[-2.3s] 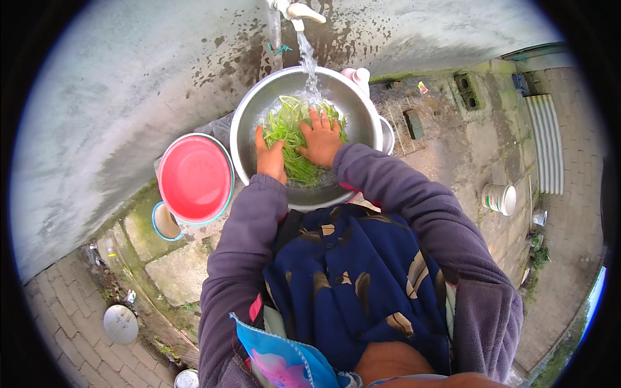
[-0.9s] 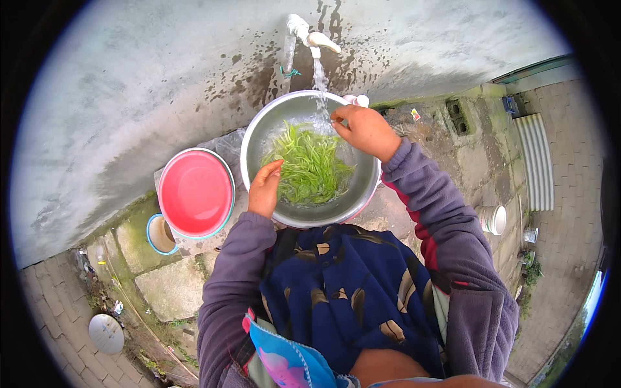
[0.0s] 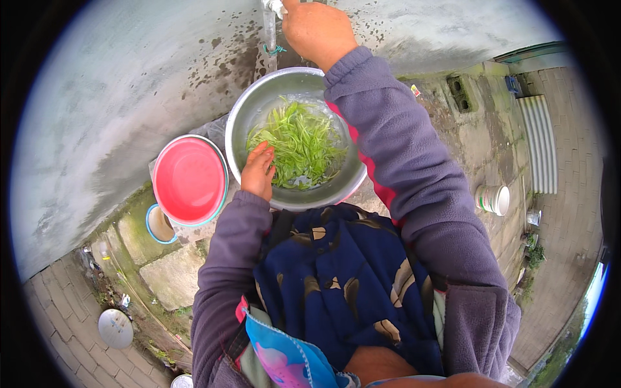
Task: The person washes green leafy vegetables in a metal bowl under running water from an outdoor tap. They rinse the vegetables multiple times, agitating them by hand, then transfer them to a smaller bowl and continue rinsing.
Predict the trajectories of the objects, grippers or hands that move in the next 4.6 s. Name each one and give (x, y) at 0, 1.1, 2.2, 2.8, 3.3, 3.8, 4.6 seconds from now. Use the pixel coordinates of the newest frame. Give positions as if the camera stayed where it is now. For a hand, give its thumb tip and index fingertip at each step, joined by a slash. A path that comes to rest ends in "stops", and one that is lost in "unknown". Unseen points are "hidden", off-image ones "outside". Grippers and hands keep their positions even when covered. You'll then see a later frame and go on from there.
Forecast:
bunch of green leafy vegetables: (297, 144) (287, 141) (288, 137) (287, 142) (276, 141) (264, 142) (287, 146)
left hand: (266, 153)/(265, 142) (263, 142)/(275, 143) (261, 148)/(269, 148) (265, 148)/(273, 146) (268, 147)/(277, 142) (260, 140)/(271, 135) (266, 151)/(268, 147)
right hand: (291, 15)/(292, 1) (286, 121)/(292, 108) (300, 114)/(306, 100) (298, 110)/(296, 97) (281, 139)/(285, 122) (268, 152)/(268, 143) (291, 115)/(290, 104)

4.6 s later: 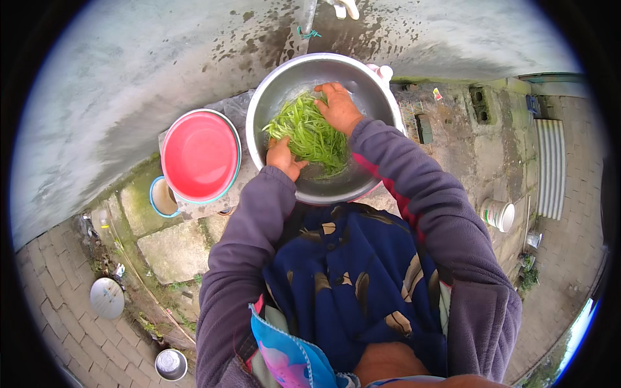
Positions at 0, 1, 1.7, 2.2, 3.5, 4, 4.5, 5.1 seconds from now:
bunch of green leafy vegetables: (309, 133) (291, 128) (300, 136) (295, 129) (313, 132) (311, 132) (313, 133) (339, 110)
left hand: (286, 135)/(288, 131) (282, 130)/(295, 126) (290, 133)/(298, 128) (292, 130)/(295, 125) (289, 136)/(282, 133) (282, 133)/(286, 132) (277, 121)/(307, 123) (283, 131)/(300, 134)
right hand: (317, 102)/(317, 90) (294, 142)/(296, 130) (299, 123)/(301, 106) (303, 135)/(304, 119) (324, 110)/(332, 95) (323, 99)/(326, 83) (301, 133)/(310, 113) (338, 102)/(335, 99)

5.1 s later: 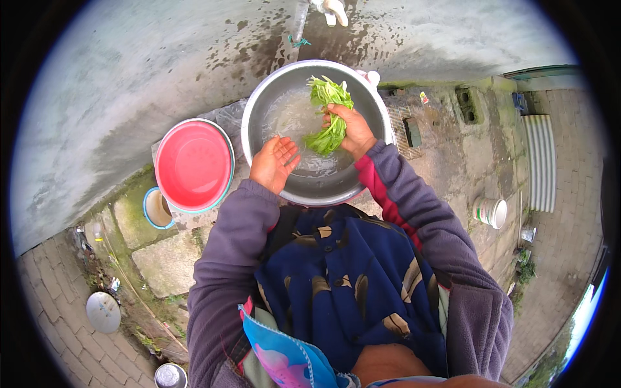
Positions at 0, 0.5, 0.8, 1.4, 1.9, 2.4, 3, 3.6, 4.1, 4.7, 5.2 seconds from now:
bunch of green leafy vegetables: (330, 114) (310, 128) (313, 137) (333, 128) (417, 122) (373, 148) hidden hidden hidden hidden hidden
left hand: (277, 136)/(293, 139) (326, 142)/(323, 125) (334, 164)/(325, 137) (307, 156)/(298, 147) (243, 146)/(245, 136) (237, 169)/(235, 159) (252, 157)/(254, 147) (287, 151)/(285, 132) (277, 159)/(280, 146) (245, 178)/(247, 166) (246, 174)/(249, 162)
right hand: (329, 106)/(325, 104) (304, 134)/(307, 115) (306, 141)/(303, 122) (328, 126)/(331, 111) (420, 115)/(420, 109) (378, 138)/(389, 142) (353, 112)/(355, 105) (331, 132)/(332, 133) (330, 124)/(333, 121) (310, 122)/(309, 117) (331, 143)/(332, 140)

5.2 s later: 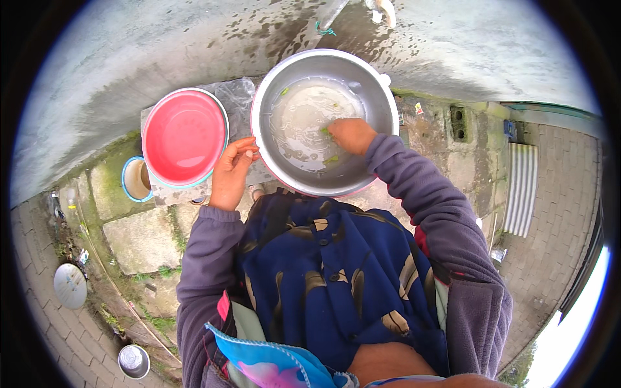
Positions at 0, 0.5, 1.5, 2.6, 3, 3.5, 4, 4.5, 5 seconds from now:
left hand: (248, 152)/(253, 140) (238, 165)/(241, 153) (224, 146)/(225, 134) (262, 151)/(249, 140) (261, 152)/(240, 121) (250, 133)/(236, 111) (249, 126)/(235, 118) (252, 118)/(236, 114) (245, 116)/(232, 123)
right hand: (335, 136)/(335, 133) (291, 95)/(289, 93) (386, 150)/(392, 143) (362, 146)/(367, 128) (368, 154)/(379, 131) (373, 153)/(397, 130) (382, 134)/(392, 133) (381, 128)/(389, 127) (389, 121)/(388, 113)

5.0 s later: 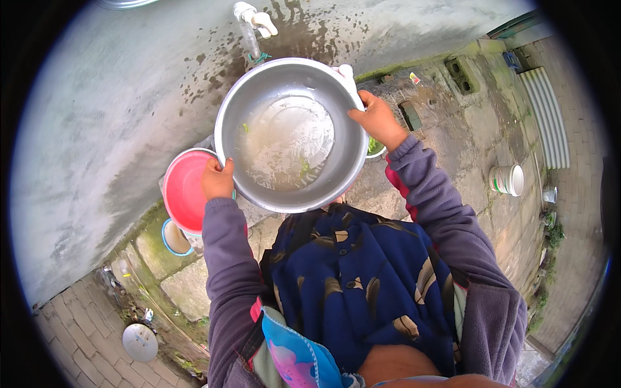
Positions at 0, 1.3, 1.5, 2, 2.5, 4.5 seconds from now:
large metal basin: (291, 135) (463, 200) (463, 189) (485, 132) (508, 130) (293, 138)
left hand: (228, 161)/(221, 171) (214, 140)/(210, 130) (201, 160)/(197, 153) (204, 209)/(199, 201) (218, 198)/(208, 196) (243, 182)/(227, 173)
right hand: (351, 111)/(349, 103) (461, 232)/(455, 228) (464, 212)/(460, 211) (492, 151)/(509, 144) (511, 156)/(518, 155) (273, 28)/(266, 17)

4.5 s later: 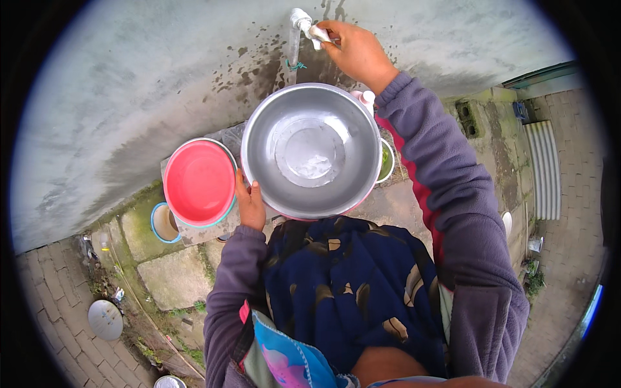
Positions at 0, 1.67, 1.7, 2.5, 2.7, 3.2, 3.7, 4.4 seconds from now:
bunch of green leafy vegetables: (385, 159) (460, 143) (464, 140) (304, 148) stops
small metal bowl: (383, 160) (455, 139) (457, 136) (384, 112) (357, 112) (292, 89) (321, 129) (367, 118)
left hand: (255, 182)/(239, 169) (235, 191)/(229, 180) (235, 190)/(231, 178) (206, 197)/(208, 185) (207, 195)/(208, 183) (210, 207)/(202, 192) (214, 202)/(207, 186) (216, 196)/(213, 178)
right hand: (325, 43)/(321, 31) (452, 171)/(446, 168) (454, 169)/(448, 165) (399, 151)/(418, 126) (380, 133)/(383, 125) (323, 104)/(312, 110) (358, 139)/(350, 138) (396, 159)/(417, 133)

